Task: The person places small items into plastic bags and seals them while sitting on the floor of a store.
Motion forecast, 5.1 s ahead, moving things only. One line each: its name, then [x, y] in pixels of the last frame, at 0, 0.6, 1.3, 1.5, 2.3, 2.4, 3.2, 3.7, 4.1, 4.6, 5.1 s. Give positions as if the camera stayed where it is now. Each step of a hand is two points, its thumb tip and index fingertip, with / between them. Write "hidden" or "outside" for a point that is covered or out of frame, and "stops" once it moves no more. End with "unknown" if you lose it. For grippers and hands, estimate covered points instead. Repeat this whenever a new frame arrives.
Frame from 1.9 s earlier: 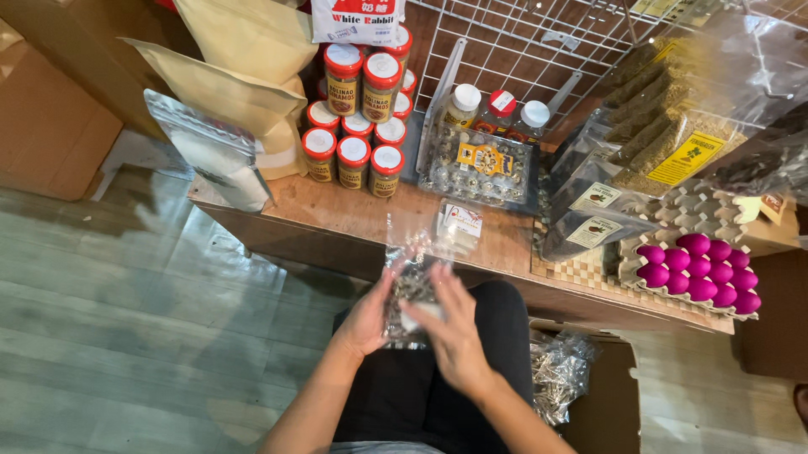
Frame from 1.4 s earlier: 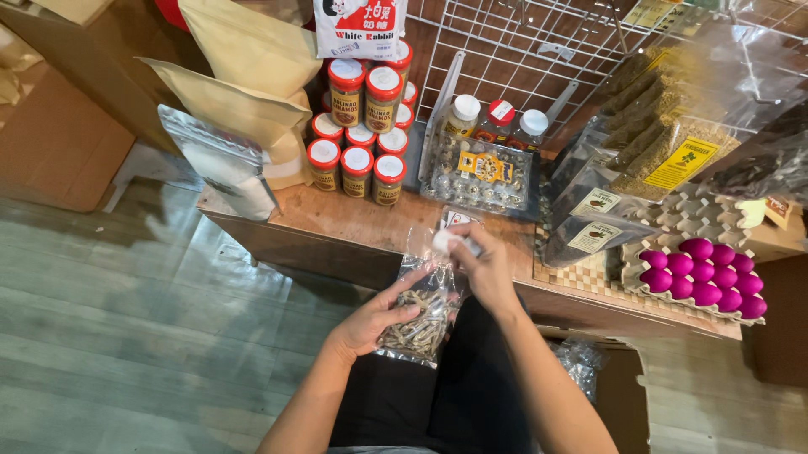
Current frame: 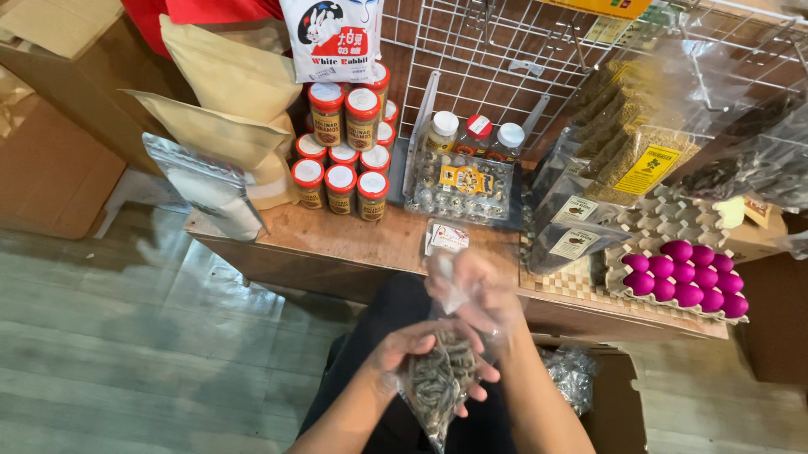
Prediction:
clear bag of dried fish: [442, 370] [547, 254] outside outside [788, 184] [786, 174] [788, 99] [792, 97] hidden hidden hidden
crumpled white wipe: [452, 296] [598, 247] outside outside [795, 174] [795, 166] hidden hidden hidden [603, 304] [491, 320]
left hand: [431, 351]/[477, 355] [551, 259]/[552, 247] outside outside [803, 144]/outside [803, 133]/outside outside outside [766, 127]/[723, 97] [570, 291]/[580, 279] [452, 254]/[422, 236]
right hand: [480, 287]/[453, 277] [572, 234]/[579, 238] outside outside [780, 152]/[795, 157] [782, 144]/[795, 148] [776, 99]/[803, 89] [779, 86]/outside [728, 150]/[753, 127] [600, 298]/[609, 289] [505, 319]/[486, 309]

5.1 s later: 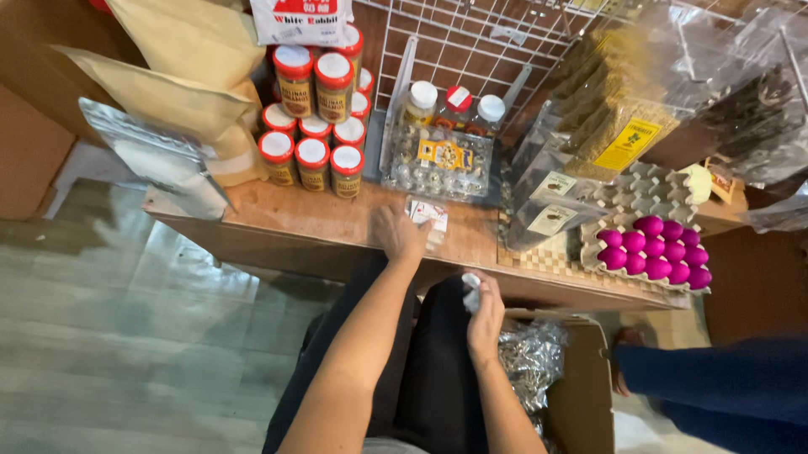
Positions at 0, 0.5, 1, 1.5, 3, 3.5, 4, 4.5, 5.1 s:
crumpled white wipe: [471, 293] [459, 284] [433, 257] [408, 301] [401, 253] [386, 288] [429, 247] [435, 283] [366, 180]
small white-labeled sachet: [429, 222] [411, 227] [406, 268] [403, 273] [384, 270] [385, 273] [384, 273] [389, 274] [346, 210]
left hand: [432, 227]/[401, 209] [416, 236]/[397, 225] [406, 268]/[414, 252] [389, 258]/[405, 253] [362, 258]/[390, 242] [341, 258]/[390, 254] [375, 274]/[381, 248] [397, 292]/[400, 259] [334, 189]/[330, 180]
right hand: [485, 291]/[466, 282] [462, 283]/[465, 278] [421, 257]/[422, 252] [393, 307]/[396, 304] [396, 277]/[402, 275] [386, 300]/[389, 295] [428, 256]/[431, 248] [439, 266]/[426, 263] [347, 190]/[349, 192]

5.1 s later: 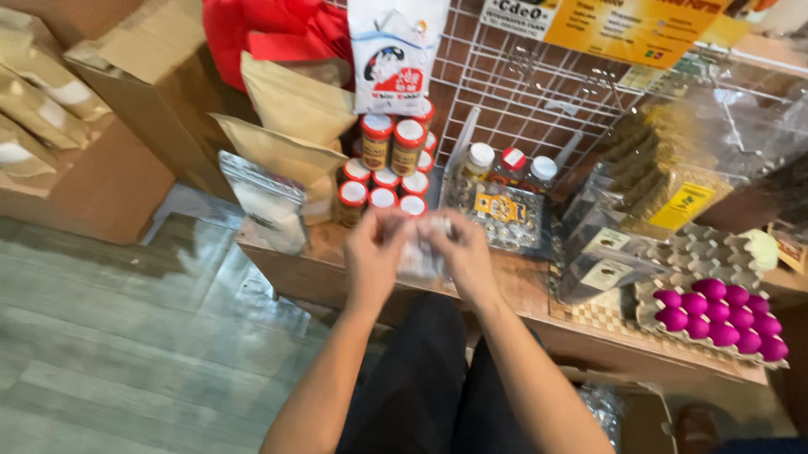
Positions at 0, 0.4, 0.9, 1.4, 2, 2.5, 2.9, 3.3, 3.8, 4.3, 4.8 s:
crumpled white wipe: [439, 227] [406, 43] [405, 39] [419, 63] [487, 286] [472, 290] [462, 281] [460, 330] [467, 323] [461, 324] [455, 324]
small white-labeled sachet: [417, 252] [380, 89] [378, 78] [386, 74] stops
small white-labeled sachet: [463, 271] [463, 271] [463, 271] [463, 271] [468, 274] [476, 285] [456, 301] [460, 302] [455, 305] [458, 301] [461, 303]
left hand: [410, 234]/[408, 226] [374, 39]/[361, 33] [373, 34]/[362, 27] [372, 36]/[356, 14] [464, 275]/[451, 271] [465, 291]/[468, 279] [454, 305]/[459, 287] [447, 310]/[446, 293] [448, 312]/[448, 297] [438, 303]/[446, 294] [459, 313]/[453, 296]
right hand: [423, 235]/[423, 236] [386, 43]/[387, 50] [390, 36]/[390, 42] [400, 55]/[402, 49] [481, 283]/[483, 274] [471, 299]/[473, 288] [473, 291]/[470, 285] [475, 312]/[481, 307] [483, 310]/[486, 305] [438, 330]/[433, 326] [466, 334]/[466, 330]

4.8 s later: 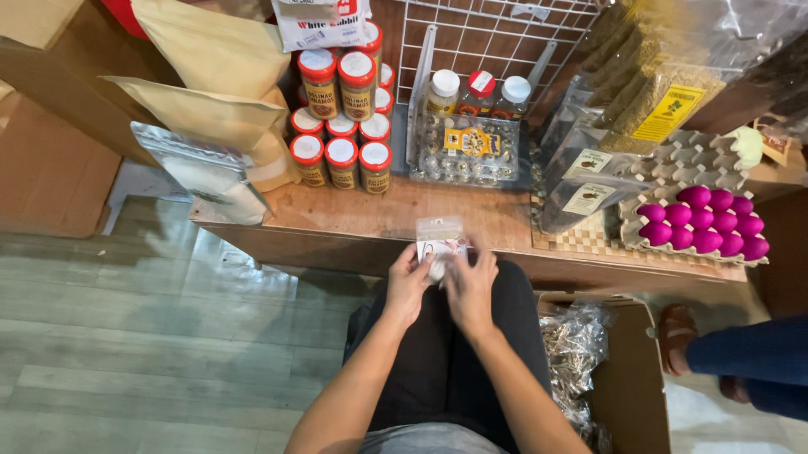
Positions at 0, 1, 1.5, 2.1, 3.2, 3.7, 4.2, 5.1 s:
crumpled white wipe: [437, 269] [439, 241] [440, 228] [442, 244] hidden hidden hidden [431, 254]
small white-labeled sachet: [441, 246] [421, 262] [420, 258] [421, 260] [372, 230] [313, 24] outside outside
left hand: [440, 256]/[433, 240] [382, 251]/[430, 244] [392, 244]/[427, 243] [427, 259]/[429, 249] [365, 193]/[359, 184] outside outside [435, 244]/[431, 235]
right hand: [449, 276]/[448, 273] [437, 257]/[435, 252] [436, 248]/[438, 246] [437, 249]/[442, 234] [377, 196]/[374, 194] outside outside [456, 232]/[452, 228]

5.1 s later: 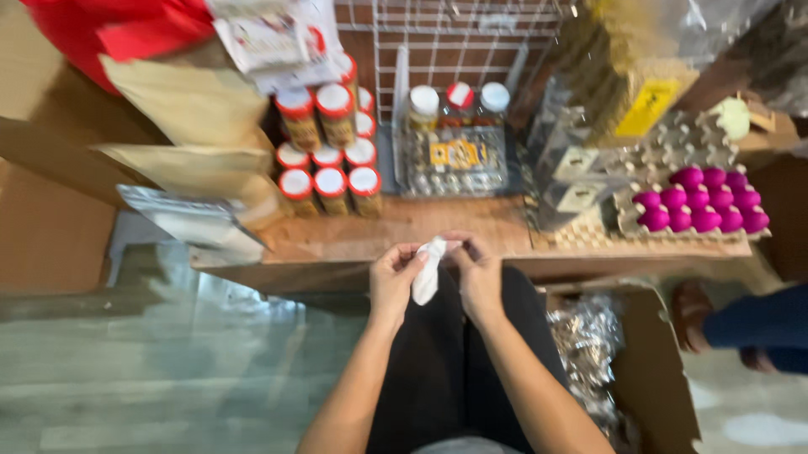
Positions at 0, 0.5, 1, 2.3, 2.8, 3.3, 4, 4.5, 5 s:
crumpled white wipe: [428, 270] [480, 295] [512, 305] [521, 296] [521, 305] [559, 319] [472, 319] [460, 309] [495, 364]
clear bag of dried fish: hidden hidden hidden hidden [571, 329] [593, 311] [494, 308] [487, 318] [486, 317]
left hand: [430, 259]/[425, 250] [476, 289]/[472, 271] [521, 315]/[513, 308] [524, 302]/[522, 297] [520, 312]/[522, 304] [557, 328]/[556, 317] [500, 335]/[494, 302] [441, 290]/[487, 292] [444, 288]/[480, 293]
right hand: [449, 245]/[445, 242] [500, 291]/[506, 285] [596, 330]/[593, 324] [557, 339]/[551, 335] [576, 357]/[559, 340] [632, 307]/[630, 311] [488, 340]/[483, 330] [482, 314]/[480, 312] [509, 370]/[516, 370]

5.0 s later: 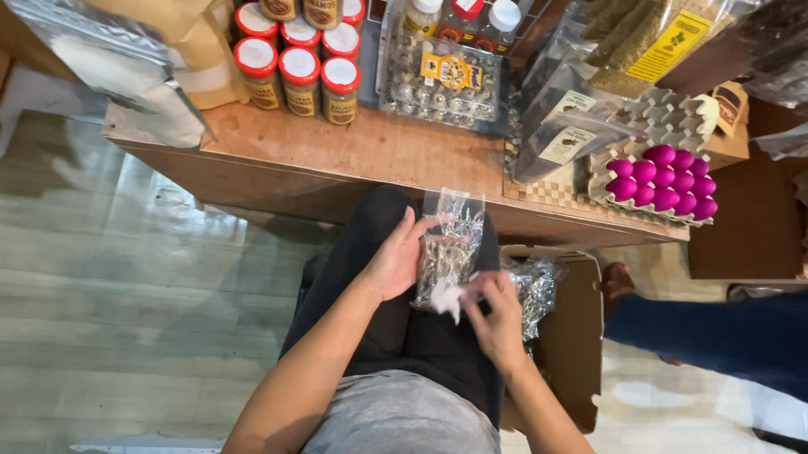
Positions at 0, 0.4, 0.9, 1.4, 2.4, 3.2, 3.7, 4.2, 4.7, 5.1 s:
crumpled white wipe: [447, 298] [401, 237] [479, 167] [429, 190] [343, 209] [376, 180] [426, 181] [465, 225] [706, 166] hidden
clear bag of dried fish: [448, 250] [421, 268] [423, 255] [416, 253] [380, 228] [371, 232] [390, 240] [412, 239] [645, 154] outside
left hand: [412, 213]/[447, 226] [422, 249]/[434, 223] [427, 266]/[430, 225] [424, 256]/[419, 212] [338, 207]/[385, 195] [342, 202]/[392, 195] [370, 230]/[402, 197] [391, 228]/[429, 187] [667, 161]/[663, 151] outside
right hand: [458, 305]/[466, 305] [414, 249]/[456, 179] [475, 189]/[475, 189] [447, 198]/[451, 193] [357, 258]/[353, 222] [384, 222]/[378, 193] [441, 161]/[437, 190] [472, 195]/[463, 193] [664, 148]/[662, 154] outside

